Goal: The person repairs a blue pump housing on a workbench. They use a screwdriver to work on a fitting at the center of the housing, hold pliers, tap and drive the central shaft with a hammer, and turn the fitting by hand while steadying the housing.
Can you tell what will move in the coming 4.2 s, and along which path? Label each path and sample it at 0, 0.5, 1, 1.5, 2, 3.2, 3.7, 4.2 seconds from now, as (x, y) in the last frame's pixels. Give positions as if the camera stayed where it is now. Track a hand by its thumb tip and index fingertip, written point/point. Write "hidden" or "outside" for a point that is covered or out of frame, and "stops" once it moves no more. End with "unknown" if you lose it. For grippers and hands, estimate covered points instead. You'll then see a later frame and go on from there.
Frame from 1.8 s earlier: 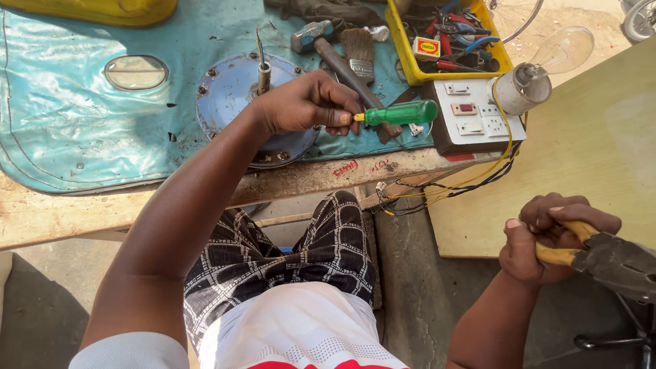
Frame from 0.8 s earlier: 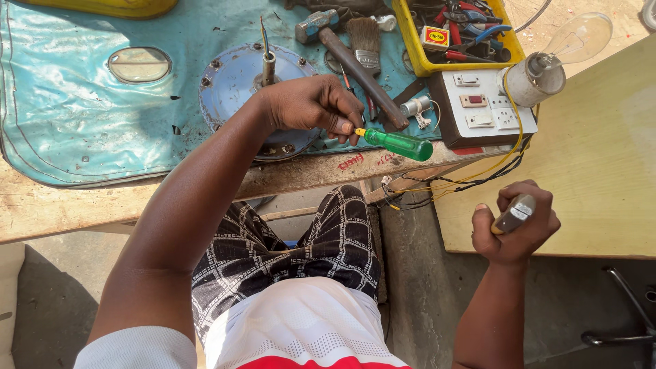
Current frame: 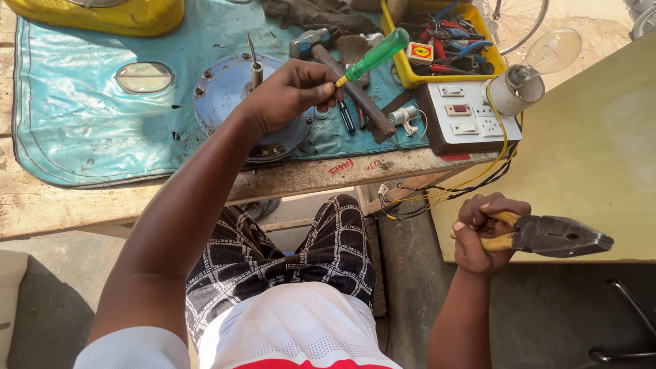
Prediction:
green-handled screwdriver: (353, 73) (343, 48) (338, 48) (341, 54) (350, 84) (369, 119) (364, 112) (334, 61)
yellow-handled pliers: (525, 235) (492, 246) (478, 244) (468, 241) (450, 140) (467, 176) (454, 177) (413, 198)
left hand: (337, 89)/(342, 97) (330, 76)/(337, 90) (328, 76)/(332, 87) (331, 82)/(332, 94) (337, 110)/(335, 120) (347, 136)/(340, 147) (341, 132)/(336, 140) (318, 86)/(313, 106)
right hand: (460, 224)/(490, 212) (437, 248)/(461, 230) (429, 248)/(450, 231) (423, 247)/(443, 229) (438, 181)/(439, 157) (439, 208)/(447, 182) (421, 208)/(432, 185) (389, 230)/(400, 212)

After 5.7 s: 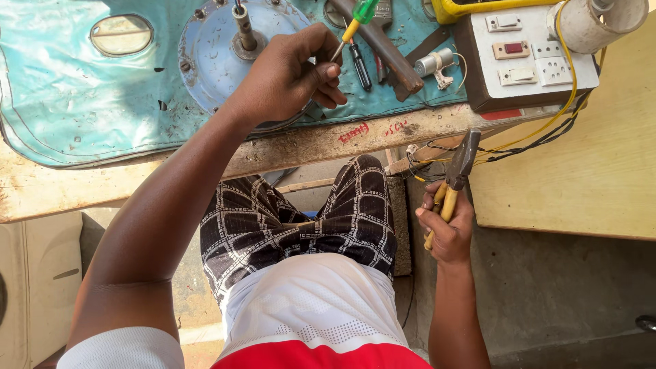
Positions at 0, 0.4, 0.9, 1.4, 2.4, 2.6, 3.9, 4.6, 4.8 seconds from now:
green-handled screwdriver: (361, 14) (366, 26) (377, 38) (366, 44) (381, 39) (386, 47) (382, 44) (386, 58) (385, 59)
yellow-handled pliers: (454, 181) (453, 180) (481, 153) (458, 62) (530, 118) (525, 115) (546, 121) (530, 120) (519, 109)
left hand: (335, 65)/(334, 64) (338, 70)/(335, 70) (344, 78)/(340, 78) (345, 88)/(339, 84) (345, 77)/(348, 78) (349, 83)/(348, 83) (346, 81)/(347, 80) (345, 89)/(345, 88) (344, 88)/(346, 89)
right hand: (421, 213)/(431, 190) (419, 212)/(430, 189) (451, 186)/(460, 161) (466, 95)/(475, 65) (472, 153)/(493, 122) (472, 152)/(490, 121) (484, 153)/(505, 126) (476, 155)/(492, 131) (482, 145)/(496, 122)

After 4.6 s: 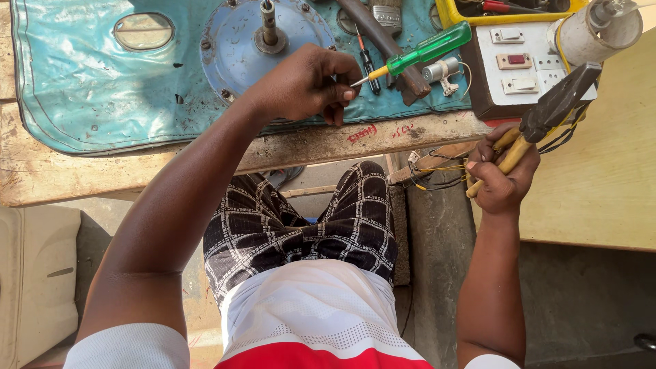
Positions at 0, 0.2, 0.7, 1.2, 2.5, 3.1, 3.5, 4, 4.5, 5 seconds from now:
green-handled screwdriver: (394, 67) (393, 67) (395, 78) outside (371, 4) stops
yellow-handled pliers: (532, 129) (521, 119) (621, 74) (455, 27) (422, 25) stops
blue-headed hammer with wooden handle: (376, 37) (376, 37) (376, 37) (376, 37) (376, 37) (376, 37) (376, 37) (361, 12) (368, 11) (382, 41)
left hand: (353, 95)/(353, 94) (352, 94)/(354, 94) (353, 96)/(355, 97) (353, 27)/(353, 31) (280, 20)/(266, 14) outside/(273, 21) (281, 5)/(276, 9) (285, 12)/(279, 9) (296, 17)/(287, 8) (296, 99)/(267, 11)
right hand: (478, 164)/(494, 141) (484, 155)/(498, 132) (527, 114)/(555, 85) (439, 75)/(460, 57) (297, 126)/(318, 47) (265, 129)/(296, 36) (288, 114)/(305, 35) (371, 33)/(384, 13) (367, 20)/(383, 15) (407, 83)/(403, 58)

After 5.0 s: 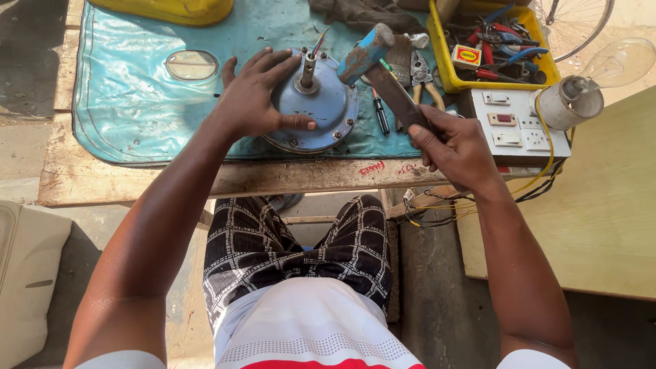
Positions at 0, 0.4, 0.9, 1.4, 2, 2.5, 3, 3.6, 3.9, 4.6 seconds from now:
blue-headed hammer with wooden handle: (394, 93) (390, 86) (427, 103) (427, 156) (415, 199) (392, 187) (394, 102) (382, 102) stops
round blue pump housing with central shaft: (305, 99) (306, 102) (304, 101) (303, 105) (312, 118) (305, 117) (311, 115) (304, 120) (309, 114) (287, 128)
left hand: (312, 134)/(294, 58) (309, 136)/(299, 60) (316, 70)/(315, 48) (313, 76)/(306, 72) (318, 91)/(320, 82) (312, 90)/(310, 87) (324, 75)/(325, 71) (347, 77)/(316, 91) (338, 102)/(330, 57) (259, 95)/(298, 90)
right hand: (412, 130)/(410, 108) (395, 132)/(398, 100) (428, 143)/(432, 114) (420, 187)/(412, 174) (402, 218)/(401, 217) (374, 207)/(379, 205) (388, 131)/(402, 102) (292, 179)/(335, 106) (298, 178)/(344, 102) (338, 114)/(367, 65)

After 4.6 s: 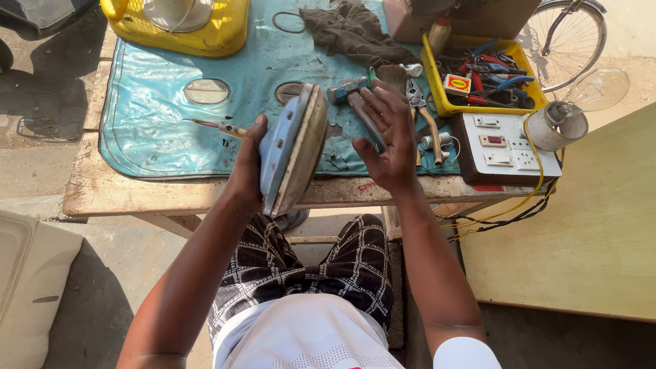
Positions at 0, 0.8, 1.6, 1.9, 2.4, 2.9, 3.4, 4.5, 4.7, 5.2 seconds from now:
blue-headed hammer with wooden handle: (369, 118) (365, 189) (419, 207) (375, 196) (415, 220) (419, 228) (415, 229) (407, 223) (400, 230) (449, 234)
round blue pump housing with central shaft: (292, 150) (253, 137) (283, 155) (274, 148) (308, 137) (307, 144) (305, 143) (309, 148) (314, 150) (312, 154)
left hand: (268, 120)/(303, 116) (249, 121)/(302, 118) (292, 149)/(327, 149) (258, 135)/(295, 124) (288, 114)/(277, 100) (316, 127)/(321, 112) (311, 122)/(310, 115) (313, 129)/(306, 124) (323, 131)/(315, 124) (313, 135)/(304, 133)
right hand: (339, 137)/(366, 94) (371, 205)/(370, 184) (395, 224)/(401, 199) (375, 217)/(381, 194) (409, 235)/(409, 219) (415, 245)/(418, 225) (411, 242)/(410, 224) (398, 230)/(396, 230) (394, 236)/(391, 234) (442, 229)/(436, 233)

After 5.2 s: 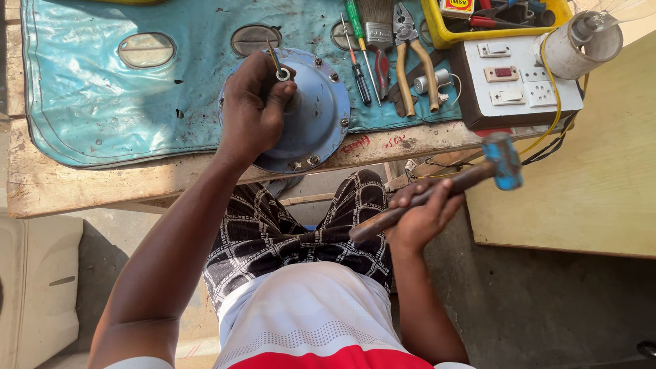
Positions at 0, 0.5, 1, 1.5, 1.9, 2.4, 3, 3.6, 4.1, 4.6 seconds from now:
blue-headed hammer with wooden handle: (447, 188) (406, 178) (412, 182) (376, 183) (421, 186) (402, 186) (388, 178) (408, 194) (398, 184) (355, 182)
round blue pump housing with central shaft: (287, 110) (280, 105) (284, 111) (276, 109) (278, 109) (280, 108) (275, 108) (269, 105) stops
left hand: (284, 86)/(273, 85) (290, 92)/(274, 71) (283, 79)/(284, 69) (274, 73)/(284, 62) (281, 81)/(278, 78) (306, 114)/(274, 61) (284, 80)/(283, 66) (270, 74)/(261, 76) (272, 81)/(265, 82) (267, 83)/(259, 81)
right hand: (441, 179)/(434, 184) (400, 178)/(398, 181) (411, 185)/(408, 188) (360, 185)/(360, 180) (414, 187)/(413, 188) (397, 190)/(395, 185) (384, 187)/(382, 187) (399, 203)/(401, 185) (398, 190)/(388, 188) (355, 177)/(349, 177)

